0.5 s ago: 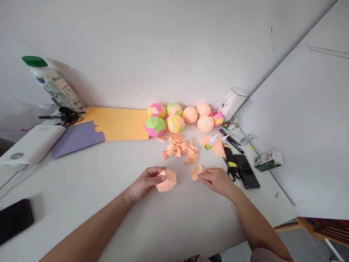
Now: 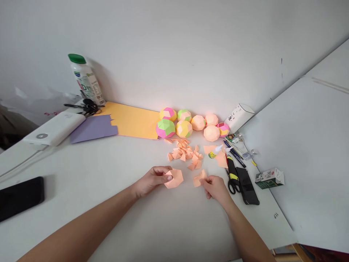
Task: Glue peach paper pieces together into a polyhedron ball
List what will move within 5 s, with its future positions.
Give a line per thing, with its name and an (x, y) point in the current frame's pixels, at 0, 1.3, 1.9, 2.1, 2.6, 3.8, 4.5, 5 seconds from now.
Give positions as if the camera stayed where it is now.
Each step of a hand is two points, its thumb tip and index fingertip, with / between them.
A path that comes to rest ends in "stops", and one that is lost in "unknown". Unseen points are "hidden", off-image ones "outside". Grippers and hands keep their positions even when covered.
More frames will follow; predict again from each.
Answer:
partly built peach paper polyhedron: (174, 179) (171, 179) (172, 181) (170, 185) (166, 184) stops
folded peach paper scrap: (199, 179) (199, 169) (201, 171) (193, 170) (177, 170) (177, 170) (176, 172) (178, 169)
left hand: (173, 176)/(168, 183) (172, 175)/(168, 181) (173, 178)/(168, 184) (173, 180)/(169, 184) (169, 171)/(170, 177) (169, 171)/(167, 177) (170, 170)/(170, 175) (169, 171)/(171, 176)
right hand: (201, 180)/(204, 187) (197, 170)/(204, 170) (204, 172)/(202, 173) (200, 172)/(193, 168) (183, 172)/(175, 171) (182, 169)/(175, 170) (179, 172)/(173, 177) (184, 166)/(175, 168)

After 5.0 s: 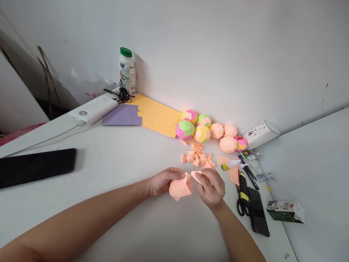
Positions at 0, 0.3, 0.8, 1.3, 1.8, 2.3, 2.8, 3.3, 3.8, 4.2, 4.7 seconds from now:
partly built peach paper polyhedron: (181, 187) (181, 188) (181, 188) (181, 188) (182, 190) (182, 190) (184, 196) stops
folded peach paper scrap: (196, 175) (194, 175) (193, 177) (199, 175) (205, 194) (205, 192) hidden hidden hidden (201, 196) hidden
left hand: (186, 175)/(186, 181) (186, 175)/(186, 181) (186, 176)/(184, 182) (186, 176)/(185, 183) (186, 178)/(184, 183) (187, 179)/(184, 183) (188, 186)/(192, 194) (187, 184)/(192, 192) (187, 183)/(188, 191) (187, 184)/(188, 191) (187, 187)/(189, 192)
right hand: (202, 174)/(195, 174) (201, 175)/(194, 174) (196, 177)/(191, 178) (206, 174)/(199, 173) (208, 194)/(205, 189) (211, 199)/(210, 183) (191, 186)/(185, 185) (196, 186)/(191, 180) (195, 186)/(193, 184) stops

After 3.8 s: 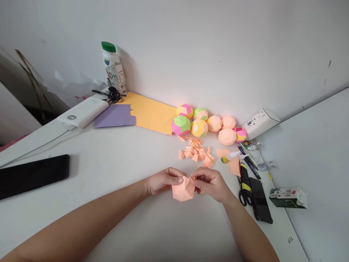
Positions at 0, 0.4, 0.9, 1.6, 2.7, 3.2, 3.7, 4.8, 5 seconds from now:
folded peach paper scrap: hidden (200, 191) hidden hidden hidden hidden (205, 187) (205, 171) (201, 173)
left hand: (185, 180)/(187, 188) (185, 180)/(187, 187) (186, 184)/(188, 188) (187, 183)/(186, 188) (189, 183)/(193, 187) (191, 192)/(189, 192) (186, 196)/(182, 195) (187, 191)/(182, 192) (186, 188)/(183, 188)
right hand: (194, 181)/(191, 180) (194, 181)/(192, 180) (191, 182)/(190, 181) (191, 183)/(190, 181) (191, 188)/(187, 182) (191, 182)/(187, 180) (210, 184)/(207, 178) (211, 174)/(206, 173) (211, 173)/(203, 172)

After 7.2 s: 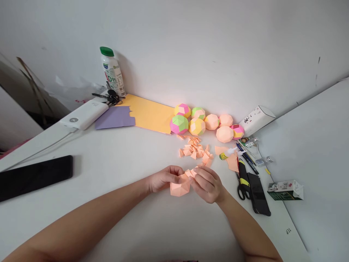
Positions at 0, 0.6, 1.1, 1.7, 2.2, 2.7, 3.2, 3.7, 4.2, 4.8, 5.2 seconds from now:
folded peach paper scrap: (190, 173) (190, 173) (190, 173) (191, 173) (203, 177) (207, 193) (205, 188) (204, 194) (207, 200) stops
small peach paper piece: (201, 167) (201, 167) (201, 167) (201, 167) (201, 167) (201, 167) (201, 167) (201, 167) (201, 167) (202, 166) (191, 170)
right hand: (194, 178)/(192, 184) (193, 178)/(192, 185) (194, 178)/(192, 184) (195, 177)/(192, 182) (206, 178)/(203, 177) (210, 195)/(207, 182) (211, 190)/(211, 193) (216, 193)/(209, 197) (219, 199)/(219, 201) (203, 165)/(204, 169) (193, 169)/(194, 170)

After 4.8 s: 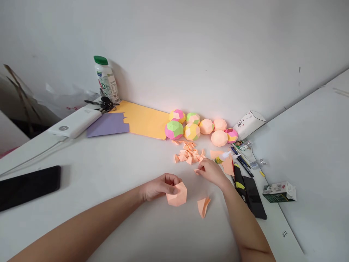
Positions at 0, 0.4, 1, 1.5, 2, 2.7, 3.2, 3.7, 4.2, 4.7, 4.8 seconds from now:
small peach paper piece: (197, 171) (186, 176) (182, 180) (184, 182) (183, 182) (181, 182) (182, 182) (185, 183) stops
right hand: (198, 170)/(200, 174) (188, 175)/(189, 175) (186, 178)/(185, 177) (188, 186)/(185, 183) (188, 184)/(184, 188) (183, 185)/(188, 189) (184, 186)/(189, 188) (184, 180)/(185, 185) (184, 177)/(183, 176) stops

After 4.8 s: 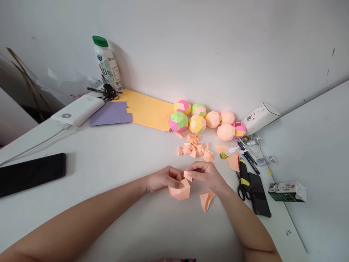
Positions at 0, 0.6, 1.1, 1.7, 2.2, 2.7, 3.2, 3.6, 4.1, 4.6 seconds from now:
right hand: (189, 172)/(187, 172) (188, 173)/(186, 173) (189, 173)/(186, 173) (188, 173)/(187, 173) (187, 175)/(184, 175) (186, 178)/(184, 178) stops

